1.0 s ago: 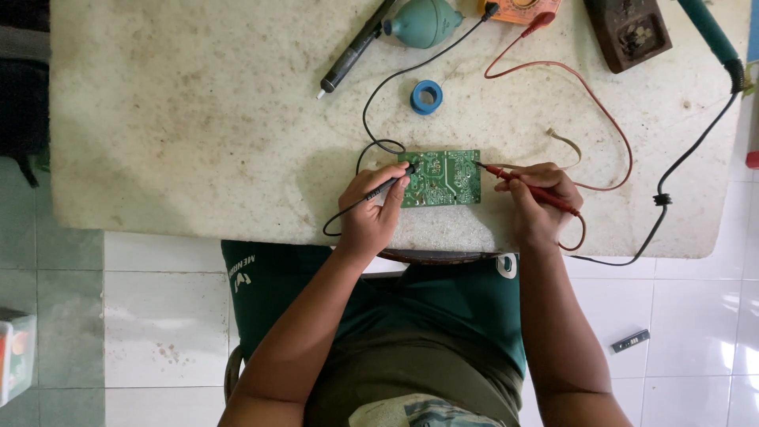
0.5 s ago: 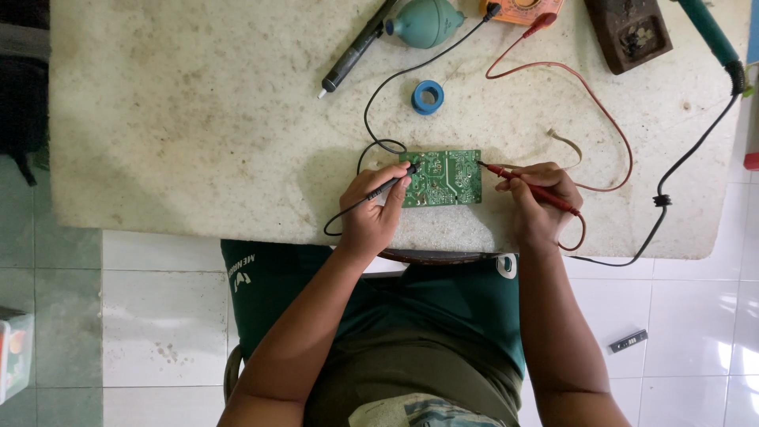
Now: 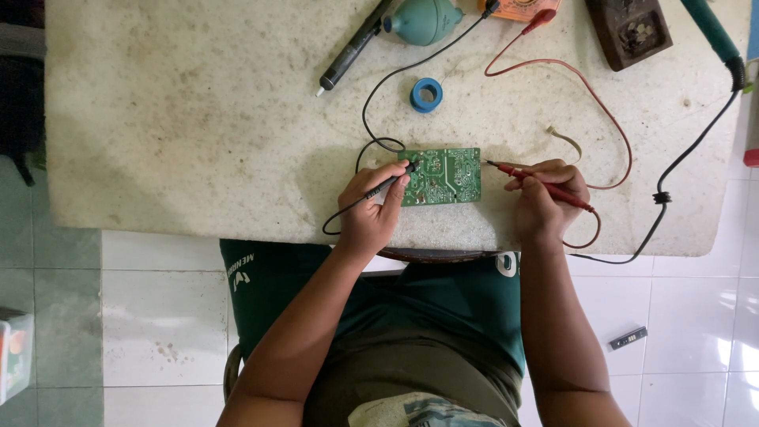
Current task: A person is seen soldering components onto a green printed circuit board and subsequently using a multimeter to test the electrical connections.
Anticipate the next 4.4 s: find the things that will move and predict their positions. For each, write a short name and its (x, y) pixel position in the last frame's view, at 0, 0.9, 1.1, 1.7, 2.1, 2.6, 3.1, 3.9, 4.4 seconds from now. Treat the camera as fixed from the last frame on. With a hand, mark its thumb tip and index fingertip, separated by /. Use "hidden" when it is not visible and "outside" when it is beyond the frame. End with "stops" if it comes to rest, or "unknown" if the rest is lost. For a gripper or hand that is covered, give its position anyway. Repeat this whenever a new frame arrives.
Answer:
black multimeter probe: (388, 181) (387, 182) (387, 181) (367, 179) (371, 179) stops
left hand: (408, 176)/(407, 169) (408, 176)/(407, 169) (408, 176)/(407, 169) (385, 172)/(383, 169) (392, 172)/(391, 168) stops

